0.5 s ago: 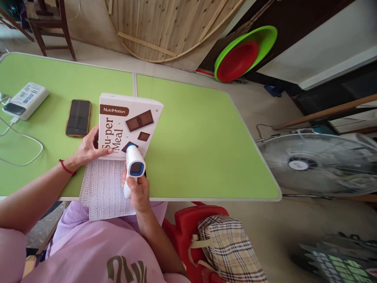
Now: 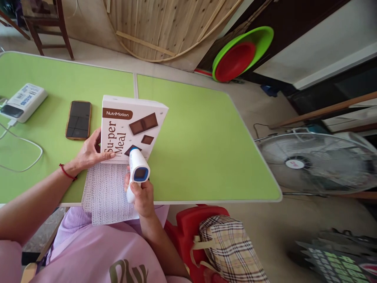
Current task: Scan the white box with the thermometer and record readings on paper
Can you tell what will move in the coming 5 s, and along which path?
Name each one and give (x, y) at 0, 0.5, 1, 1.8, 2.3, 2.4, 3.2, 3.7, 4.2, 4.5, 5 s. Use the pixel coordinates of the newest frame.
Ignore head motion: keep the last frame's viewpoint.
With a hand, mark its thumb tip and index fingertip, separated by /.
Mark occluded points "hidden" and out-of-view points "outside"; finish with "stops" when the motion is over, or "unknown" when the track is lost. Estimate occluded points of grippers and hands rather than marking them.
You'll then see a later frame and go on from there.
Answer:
white Super Meal box: (131, 130) (132, 130) (131, 130) (129, 120) (128, 120) (127, 118) stops
white and blue infrared thermometer: (138, 171) (138, 172) (138, 172) (160, 163) (171, 154) (172, 154) (174, 157) stops
black pen: hidden hidden hidden (144, 162) (144, 162) (144, 162) (165, 172) (157, 160) stops
left hand: (117, 156)/(113, 131) (118, 156)/(113, 132) (118, 156)/(113, 131) (112, 147)/(100, 119) (107, 146)/(100, 120) (106, 144)/(98, 120) (122, 179)/(131, 167) (119, 178)/(129, 166) stops
right hand: (130, 182)/(129, 184) (129, 182)/(129, 185) (130, 182)/(127, 185) (149, 173)/(158, 166) (168, 161)/(174, 158) (162, 161)/(167, 157) (157, 163)/(162, 156) (137, 154)/(141, 155) (137, 154)/(139, 157) stops

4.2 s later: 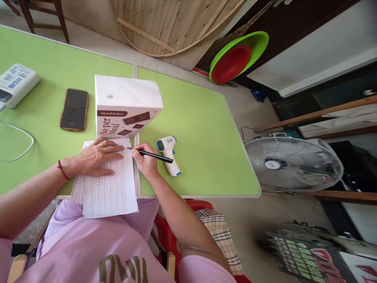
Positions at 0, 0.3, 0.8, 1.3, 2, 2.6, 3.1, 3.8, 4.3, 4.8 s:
white Super Meal box: (126, 108) (126, 108) (126, 108) (126, 108) (126, 108) (126, 108) (126, 108) (126, 108) (123, 110) (126, 118)
white and blue infrared thermometer: (168, 153) (168, 153) (168, 153) (168, 153) (168, 153) (168, 153) (168, 153) (168, 153) (167, 146) (149, 163)
black pen: (151, 155) (150, 155) (151, 155) (151, 154) (155, 155) (155, 154) (152, 154) (146, 153) (144, 156) (144, 156)
left hand: (114, 172)/(123, 159) (114, 172)/(124, 160) (114, 171)/(123, 159) (114, 171)/(122, 158) (114, 171)/(122, 158) (114, 171)/(122, 158) (114, 171)/(122, 159) (107, 140)/(102, 139) (105, 131)/(94, 103) (110, 136)/(102, 115)
right hand: (133, 149)/(135, 152) (132, 149)/(134, 152) (133, 149)/(135, 152) (134, 149)/(135, 152) (136, 148)/(137, 152) (136, 148)/(139, 152) (135, 148)/(137, 152) (150, 145)/(143, 137) (162, 151)/(169, 145) (143, 175)/(137, 175)

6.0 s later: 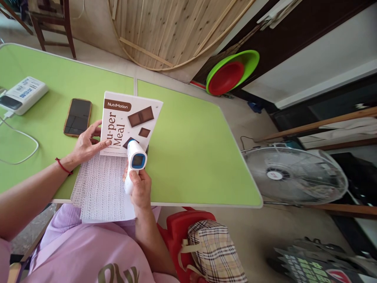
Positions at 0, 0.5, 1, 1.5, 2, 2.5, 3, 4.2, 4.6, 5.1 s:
white Super Meal box: (128, 124) (128, 124) (129, 124) (129, 124) (128, 125) (125, 117) (129, 109) stops
white and blue infrared thermometer: (135, 162) (135, 162) (135, 162) (135, 163) (136, 162) (165, 157) (172, 152) (175, 156) stops
black pen: (143, 163) (143, 163) (143, 163) (143, 163) (143, 163) (143, 163) (143, 163) (163, 152) (163, 149) (164, 137)
handwritten paper sheets: (104, 188) (104, 188) (104, 188) (104, 188) (104, 188) (104, 188) (104, 188) (112, 170) (111, 162) (111, 165)
left hand: (111, 142)/(107, 121) (111, 142)/(107, 121) (111, 142)/(107, 121) (112, 146)/(109, 125) (112, 148)/(110, 128) (104, 141)/(97, 116) (111, 153)/(110, 152) (115, 188)/(126, 172) (145, 202)/(151, 195) (140, 196)/(139, 189)
right hand: (129, 170)/(126, 172) (128, 171)/(125, 173) (129, 170)/(125, 172) (128, 170)/(127, 170) (131, 172)/(132, 169) (159, 165)/(161, 159) (167, 159)/(172, 154) (148, 142)/(145, 141) (147, 140)/(142, 143) (145, 139)/(145, 140)

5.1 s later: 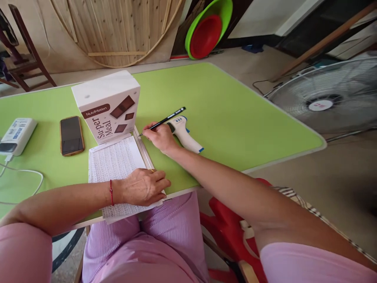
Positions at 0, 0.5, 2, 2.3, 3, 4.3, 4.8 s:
black pen: (163, 121) (171, 124) (163, 136) (162, 138) stops
handwritten paper sheets: (121, 171) (121, 172) (124, 181) stops
left hand: (165, 195)/(162, 186) (162, 188)/(163, 181) (150, 171)/(141, 154) (151, 171)/(140, 158) stops
right hand: (144, 132)/(145, 133) (147, 133)/(147, 132) (141, 141)/(142, 141) (140, 143)/(144, 145) stops

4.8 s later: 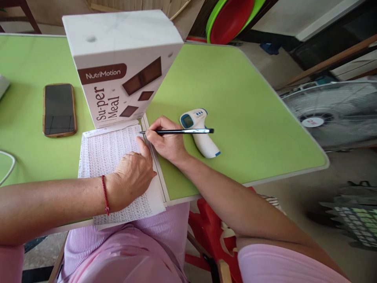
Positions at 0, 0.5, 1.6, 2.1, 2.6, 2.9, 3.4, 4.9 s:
white Super Meal box: (122, 68) (122, 68) (122, 68) (122, 68) (114, 76) (117, 67) (127, 80) (127, 81)
white and blue infrared thermometer: (199, 131) (199, 131) (199, 131) (199, 131) (197, 130) (199, 101) (147, 138) (149, 141)
black pen: (177, 131) (182, 130) (181, 131) (160, 138) (159, 143) stops
left hand: (152, 167)/(143, 149) (152, 166)/(144, 146) (152, 168)/(145, 149) (144, 162)/(139, 156) (116, 114)/(93, 81) (112, 101)/(93, 88) (117, 107)/(100, 96) (118, 114)/(106, 92)
right hand: (146, 131)/(151, 135) (150, 130)/(154, 133) (148, 130)/(153, 135) (159, 123)/(143, 121) (180, 130)/(196, 130) (174, 122)/(175, 122) (139, 149)/(138, 147) (138, 150)/(140, 153)

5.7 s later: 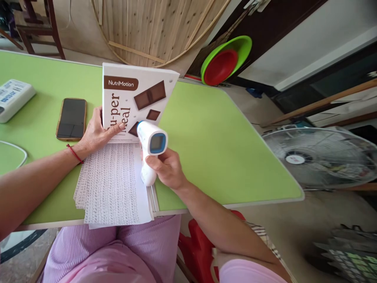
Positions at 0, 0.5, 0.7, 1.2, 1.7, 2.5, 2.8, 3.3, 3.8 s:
white Super Meal box: (137, 102) (123, 90) stops
white and blue infrared thermometer: (151, 148) (173, 127) (175, 128) (172, 131) (176, 136) stops
black pen: (155, 156) (155, 156) (155, 156) (155, 156) (161, 155) (169, 133) (170, 135) (164, 141) (165, 140)
handwritten paper sheets: (114, 184) (114, 184) (114, 184) (115, 182) (116, 175) (120, 174) stops
left hand: (124, 126)/(111, 110) (114, 120)/(103, 94) (114, 117)/(92, 84) (136, 159)/(131, 152) (136, 174)/(133, 151) (138, 168)/(134, 149) stops
right hand: (144, 158)/(143, 157) (165, 135)/(178, 127) (168, 136)/(179, 130) (168, 136)/(178, 133) (154, 146)/(152, 140) (143, 138)/(142, 138) (142, 137)/(145, 139) (141, 138)/(144, 144) (141, 139)/(144, 144)

